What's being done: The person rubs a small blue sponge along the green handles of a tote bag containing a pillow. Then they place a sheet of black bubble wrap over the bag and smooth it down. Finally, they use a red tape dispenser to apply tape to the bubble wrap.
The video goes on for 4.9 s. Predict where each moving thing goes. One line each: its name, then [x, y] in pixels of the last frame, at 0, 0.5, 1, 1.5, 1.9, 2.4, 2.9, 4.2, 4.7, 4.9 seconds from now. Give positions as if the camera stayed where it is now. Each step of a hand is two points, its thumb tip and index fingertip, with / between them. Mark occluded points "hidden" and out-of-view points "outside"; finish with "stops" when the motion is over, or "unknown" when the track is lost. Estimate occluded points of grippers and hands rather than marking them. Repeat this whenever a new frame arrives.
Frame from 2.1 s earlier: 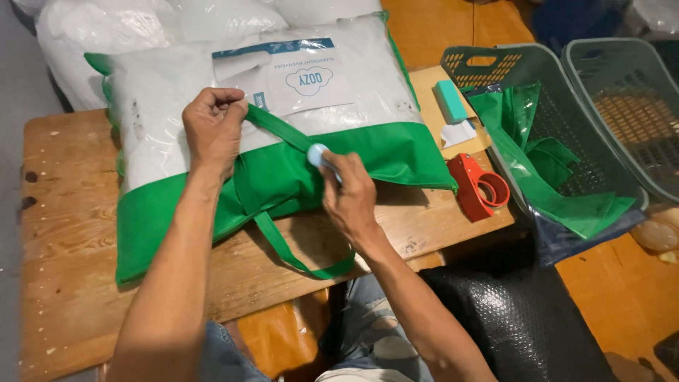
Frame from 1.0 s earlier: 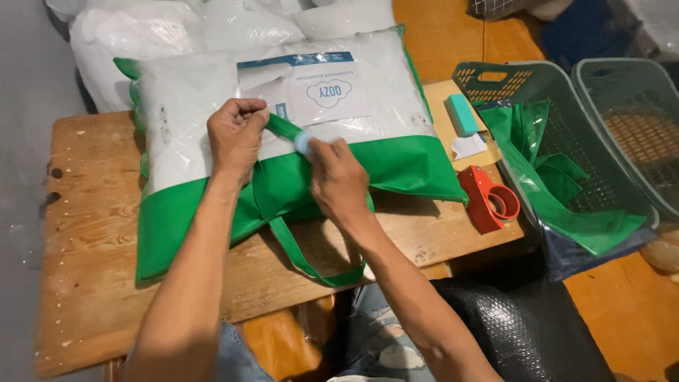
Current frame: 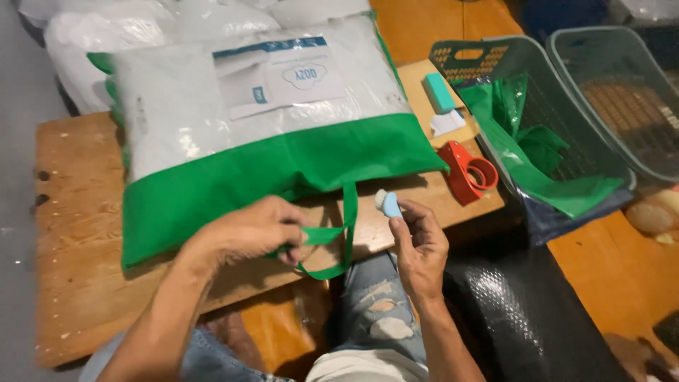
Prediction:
green and clear tote bag with pillow: [271, 133] [275, 130] [279, 126] [275, 124] [272, 121] [268, 121] [272, 118] [284, 123] [278, 126] [285, 131]
small light blue brush: [393, 209] [403, 215] [358, 218] [373, 176] [314, 206] [335, 157] [336, 173] [446, 98] [445, 115] [445, 115]
left hand: [302, 239]/[315, 242] [343, 188]/[381, 209] [281, 131]/[369, 191] [267, 116]/[379, 176] [262, 104]/[366, 132] [246, 110]/[359, 136] [270, 129]/[365, 182] [329, 250]/[332, 204] [201, 155]/[136, 137] [170, 141]/[107, 129]
right hand: [396, 217]/[400, 199] [384, 223]/[387, 203] [352, 236]/[347, 218] [367, 198]/[369, 180] [339, 229]/[323, 209] [356, 176]/[349, 159] [341, 198]/[333, 179] [438, 116]/[444, 95] [401, 111]/[406, 100] [379, 183]/[408, 153]

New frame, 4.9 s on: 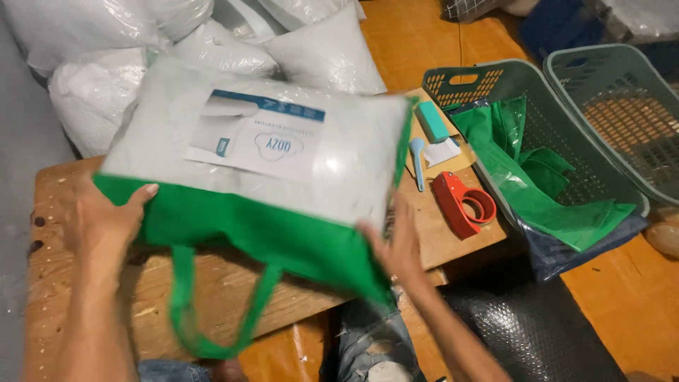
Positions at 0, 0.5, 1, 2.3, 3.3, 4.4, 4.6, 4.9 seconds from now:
green and clear tote bag with pillow: [260, 175] [251, 205] [262, 204] [224, 227] [191, 336] stops
small light blue brush: [418, 161] [418, 161] [417, 151] [412, 140] stops
black bubble wrap sheet: hidden hidden hidden outside outside [245, 326] [238, 303] [167, 339]
left hand: [151, 187]/[89, 178] [209, 191]/[171, 190] [208, 185]/[170, 189] [173, 274]/[154, 254] outside outside [144, 327]/[72, 303] [142, 223]/[121, 176]
right hand: [360, 222]/[393, 188] [338, 263]/[370, 208] [401, 174]/[403, 166] [290, 231]/[299, 183] [309, 206]/[329, 210] [397, 265]/[404, 271] [427, 316]/[435, 318] unknown

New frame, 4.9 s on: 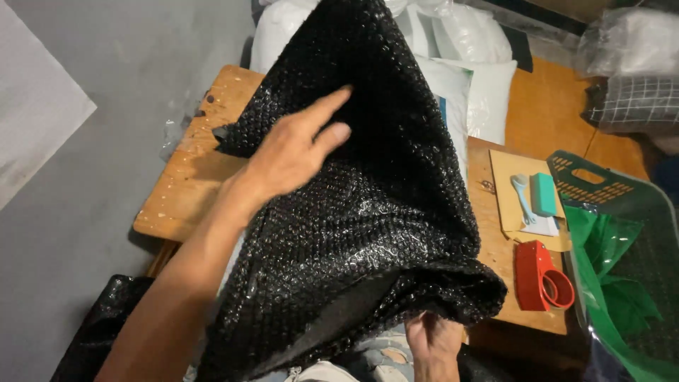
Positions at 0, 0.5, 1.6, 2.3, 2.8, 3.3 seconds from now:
black bubble wrap sheet: [350, 212] [357, 241] [391, 166] [402, 162] [398, 172] [400, 168]
left hand: [344, 133]/[346, 95] [283, 144]/[266, 121] [262, 101]/[274, 106] [230, 92]/[266, 83] [213, 150]/[223, 146] [335, 203]/[307, 194]

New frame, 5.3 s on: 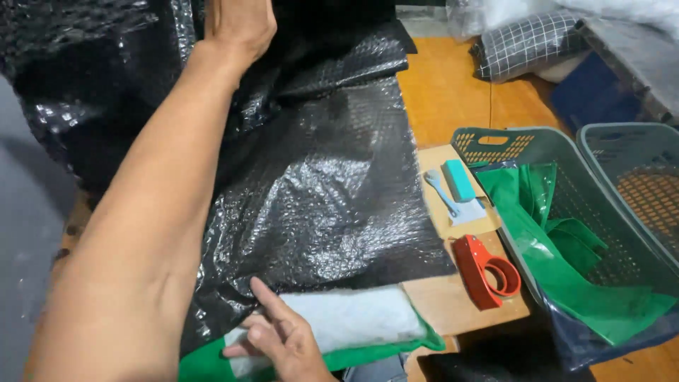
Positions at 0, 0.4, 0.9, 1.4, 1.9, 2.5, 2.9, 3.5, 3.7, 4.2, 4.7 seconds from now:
black bubble wrap sheet: [265, 138] [265, 156] [253, 203] [258, 205] [268, 206] [270, 200] [274, 196] [254, 200] [242, 190] [240, 179] [249, 169]
left hand: [259, 13]/outside [289, 63]/[278, 11] [155, 260]/[134, 249] [127, 283]/[114, 281] [123, 279]/[114, 287] [146, 278]/[137, 288] [124, 265]/[104, 263] [327, 300]/[317, 247] [326, 298]/[316, 249] [334, 301]/[319, 242] [329, 298]/[315, 243]
right hand: [254, 329]/[259, 282] [264, 327]/[266, 285] [420, 266]/[420, 249] [419, 260]/[422, 250] [425, 267]/[438, 260] [406, 281]/[412, 273] [409, 282]/[411, 272] [326, 260]/[323, 225] [250, 198]/[253, 165] [242, 74]/[275, 99] [343, 54]/[366, 48]

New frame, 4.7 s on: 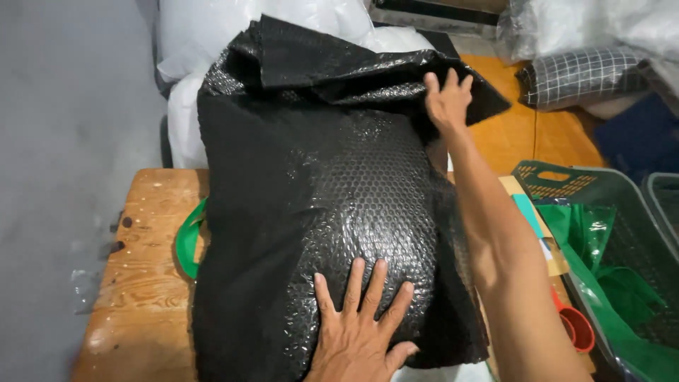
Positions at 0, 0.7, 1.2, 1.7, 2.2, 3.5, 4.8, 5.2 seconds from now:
black bubble wrap sheet: [324, 186] [329, 209] [333, 205] [336, 198] [345, 203] [349, 212] [344, 211] [333, 211]
left hand: [416, 347]/[411, 285] [414, 347]/[414, 289] [427, 373]/[409, 297] [398, 377]/[400, 350] outside/[415, 372] outside/[399, 380] outside/[366, 342] [370, 376]/[356, 334]
right hand: [431, 74]/[452, 69] [479, 278]/[476, 264] [463, 299]/[464, 301] [481, 295]/[477, 299] [497, 297]/[492, 299] [393, 335]/[408, 288] [386, 349]/[412, 293] [499, 287]/[491, 270]

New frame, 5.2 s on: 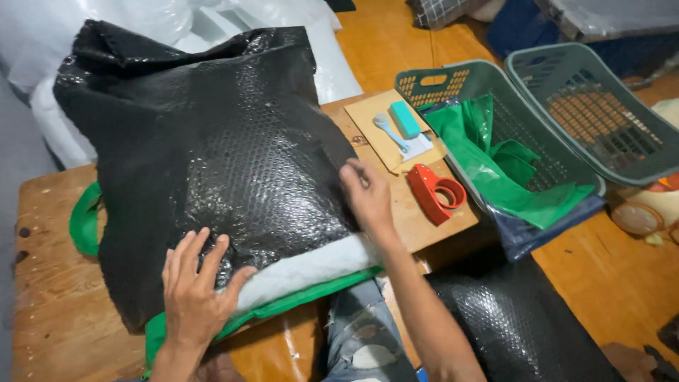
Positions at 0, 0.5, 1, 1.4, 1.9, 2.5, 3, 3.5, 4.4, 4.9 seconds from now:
black bubble wrap sheet: [212, 159] [214, 157] [215, 156] [215, 155] [214, 156] [215, 158] [214, 183] stops
red tape dispenser: [435, 194] [435, 194] [435, 194] [435, 194] [435, 194] [435, 186] [434, 186] [431, 180] [383, 353] [355, 368]
left hand: [252, 270]/[226, 240] [252, 271]/[227, 242] [250, 269]/[227, 241] [250, 268]/[226, 241] [250, 267]/[224, 240] [236, 255]/[220, 259] [274, 256]/[250, 216] [278, 297]/[242, 263] [308, 316]/[353, 307] [325, 334]/[323, 316]
right hand: [345, 169]/[346, 161] [324, 181]/[322, 180] [329, 169]/[322, 175] [337, 185]/[339, 183] [355, 200]/[365, 189] [420, 202]/[439, 201] [424, 209]/[441, 200] [418, 198]/[445, 196] [381, 376]/[378, 367] outside

